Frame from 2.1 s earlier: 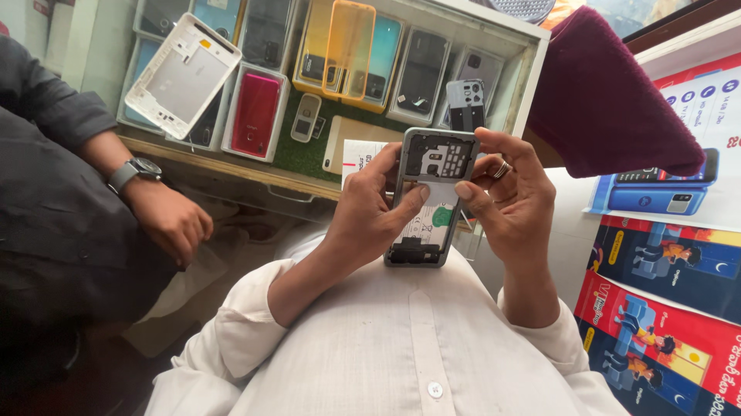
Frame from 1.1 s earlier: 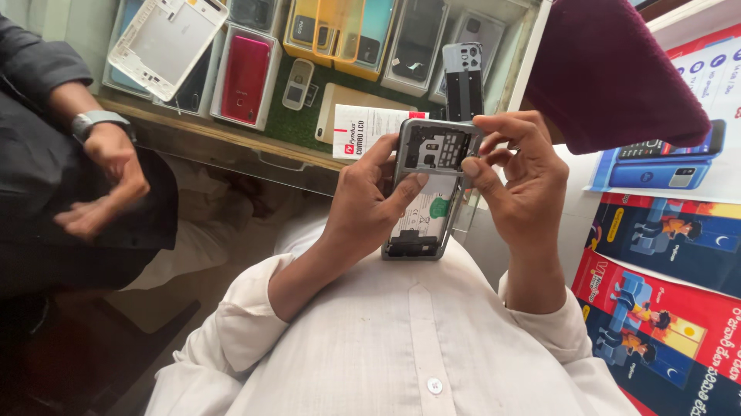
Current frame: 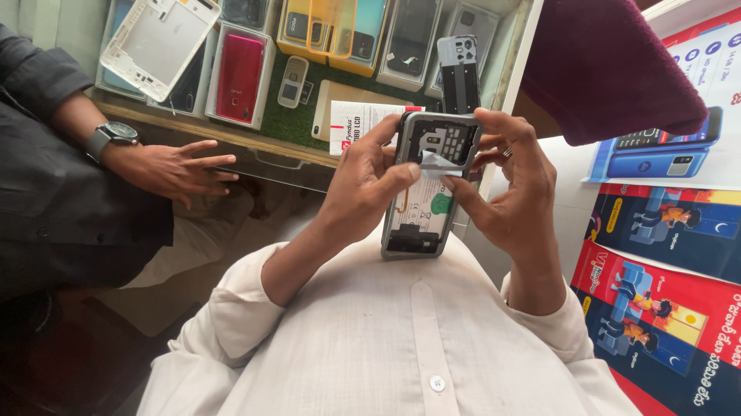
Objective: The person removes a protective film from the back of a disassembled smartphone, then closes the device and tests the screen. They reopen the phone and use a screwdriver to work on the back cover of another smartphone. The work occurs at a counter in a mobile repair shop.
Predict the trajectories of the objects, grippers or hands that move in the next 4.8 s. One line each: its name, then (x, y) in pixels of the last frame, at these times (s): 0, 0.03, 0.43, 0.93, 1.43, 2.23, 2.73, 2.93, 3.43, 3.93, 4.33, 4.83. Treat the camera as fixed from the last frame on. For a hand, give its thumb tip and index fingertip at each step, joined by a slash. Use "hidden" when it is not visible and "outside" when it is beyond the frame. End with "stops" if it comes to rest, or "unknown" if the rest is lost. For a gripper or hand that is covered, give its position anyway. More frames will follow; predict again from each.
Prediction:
disassembled smartphone with grey frame: (430, 185) (430, 185) (427, 182) (423, 177) (422, 172) stops
left hand: (405, 167)/(424, 125) (408, 171)/(425, 124) (399, 153)/(429, 127) (403, 135)/(423, 136) (418, 128)/(427, 125) (424, 129)/(437, 122) (424, 128)/(420, 130) (425, 126)/(422, 128) (413, 157)/(422, 125) (432, 151)/(421, 116) (432, 150)/(424, 113) (426, 151)/(424, 97)
right hand: (443, 173)/(479, 114) (442, 173)/(479, 114) (439, 174)/(477, 114) (433, 173)/(468, 106) (444, 158)/(467, 101) (431, 128)/(442, 66) (427, 133)/(439, 64) (427, 139)/(436, 80) (427, 139)/(438, 82) (434, 135)/(442, 69) (447, 150)/(457, 84) (449, 166)/(469, 81)

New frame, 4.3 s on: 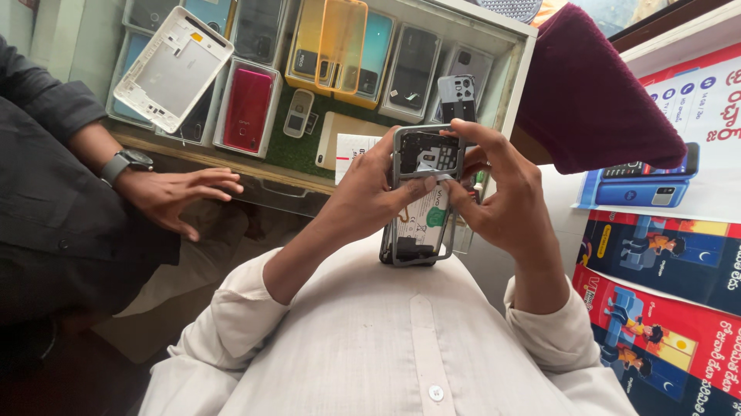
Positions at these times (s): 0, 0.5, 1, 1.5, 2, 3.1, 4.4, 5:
left hand: (433, 182)/(426, 147) (429, 183)/(426, 132) (434, 183)/(422, 131) (426, 187)/(413, 143) (423, 165)/(413, 163) (408, 150)/(423, 156) (415, 149)/(429, 155) (437, 200)/(438, 148)
right hand: (447, 182)/(458, 122) (450, 197)/(469, 121) (450, 185)/(458, 157) (435, 190)/(452, 183) (432, 197)/(457, 155) (438, 186)/(440, 174) (461, 175)/(452, 154) (455, 178)/(446, 163)

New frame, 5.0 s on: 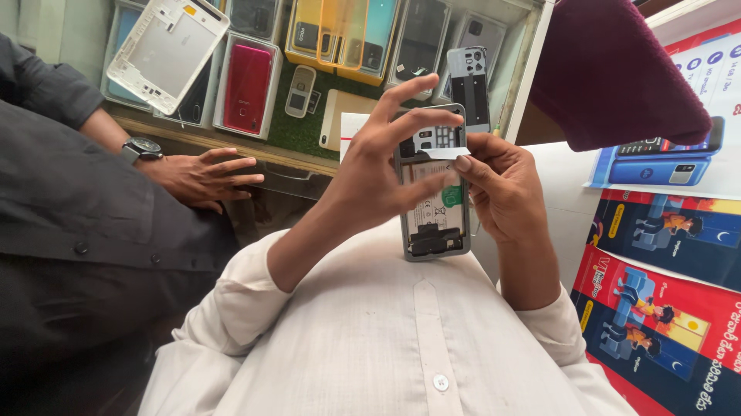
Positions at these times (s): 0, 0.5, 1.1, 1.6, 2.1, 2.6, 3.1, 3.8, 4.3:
disassembled smartphone with grey frame: (432, 183) (429, 180) (434, 180) (437, 181) (444, 192) (444, 199) (457, 224) (462, 211) (447, 193)
left hand: (447, 182)/(449, 127) (436, 139)/(434, 133) (425, 164)/(416, 89) (426, 169)/(426, 108) (424, 174)/(439, 143) (415, 153)/(439, 155) (447, 194)/(456, 201) (452, 178)/(466, 179) (446, 147)/(453, 152)
right hand: (465, 158)/(456, 142) (461, 157)/(450, 141) (471, 158)/(461, 144) (482, 154)/(471, 147) (490, 152)/(475, 141) (495, 155)/(479, 137) (534, 184)/(513, 184) (508, 156)/(499, 168) (496, 129)/(487, 147)

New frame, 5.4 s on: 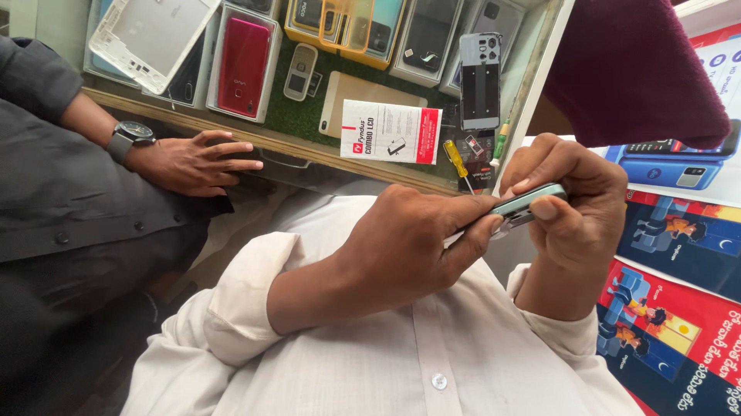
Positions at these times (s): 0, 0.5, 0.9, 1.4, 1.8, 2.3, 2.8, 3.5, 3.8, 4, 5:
disassembled smartphone with grey frame: (486, 222) (457, 195) (443, 184) (435, 176) (429, 174) (425, 167) (417, 145) (406, 130) (401, 127) (402, 128) (412, 157)
left hand: (499, 225)/(509, 206) (449, 174)/(459, 167) (430, 152)/(447, 155) (434, 148)/(438, 151) (432, 156)/(440, 146) (419, 138)/(429, 131) (391, 121)/(407, 115) (373, 104)/(389, 98) (368, 102)/(387, 98) (368, 103)/(386, 99) (362, 122)/(370, 59)
right hand: (543, 199)/(527, 190) (551, 158)/(521, 150) (537, 147)/(509, 143) (526, 139)/(499, 140) (496, 142)/(481, 138) (471, 149)/(459, 146) (451, 172)/(451, 170) (451, 191)/(456, 189) (438, 207)/(452, 192) (433, 203)/(447, 195) (466, 155)/(453, 164)

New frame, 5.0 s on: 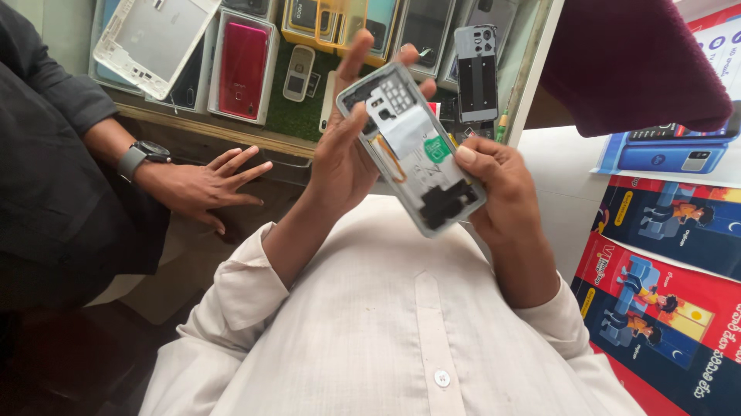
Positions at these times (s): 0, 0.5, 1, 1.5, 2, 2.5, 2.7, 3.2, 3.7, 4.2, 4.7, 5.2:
disassembled smartphone with grey frame: (411, 150) (426, 156) (439, 161) (439, 160) (441, 157) (441, 152) (438, 148) (435, 144) (431, 158) (432, 159) (428, 157) (416, 166)
left hand: (360, 116)/(365, 55) (393, 150)/(383, 128) (424, 158)/(414, 132) (428, 162)/(418, 147) (414, 150)/(405, 137) (407, 141)/(401, 127) (401, 132)/(396, 122) (393, 119)/(393, 115) (406, 134)/(403, 130) (422, 156)/(416, 145) (398, 134)/(396, 129) (398, 134)/(398, 132)
right hand: (466, 147)/(453, 157) (511, 169)/(489, 136) (454, 169)/(471, 157) (433, 157)/(453, 151) (465, 159)/(480, 148) (481, 157)/(497, 147) (506, 165)/(519, 147) (501, 148)/(512, 126) (443, 150)/(457, 140) (430, 162)/(448, 149) (467, 155)/(481, 147) (433, 167)/(438, 144)

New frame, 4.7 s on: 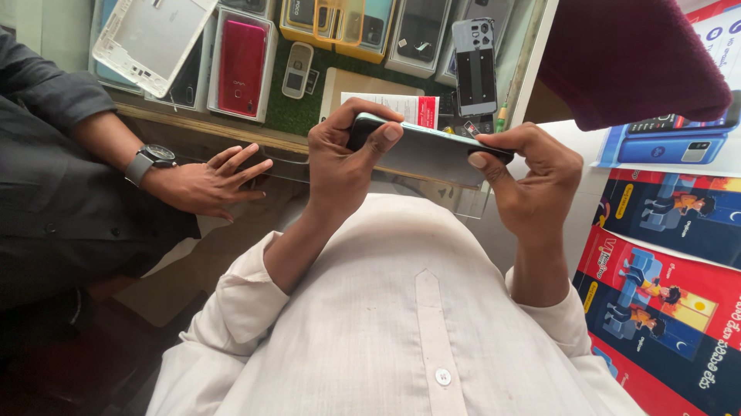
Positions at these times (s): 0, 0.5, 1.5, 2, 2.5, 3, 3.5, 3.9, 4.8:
disassembled smartphone with grey frame: (428, 150) (416, 160) (417, 177) (421, 177) (420, 189) (432, 188) (437, 184) (437, 183) (430, 187)
left hand: (398, 127)/(396, 122) (397, 128)/(398, 126) (416, 154)/(411, 148) (424, 172)/(421, 159) (412, 184)/(413, 157) (440, 184)/(440, 155) (452, 182)/(444, 152) stops
right hand: (467, 148)/(481, 140) (433, 161)/(437, 137) (426, 184)/(444, 171) (423, 172)/(437, 167) (445, 198)/(439, 186) (462, 202)/(459, 192) (467, 201)/(469, 193) (472, 191)/(469, 186) (453, 210)/(469, 188)

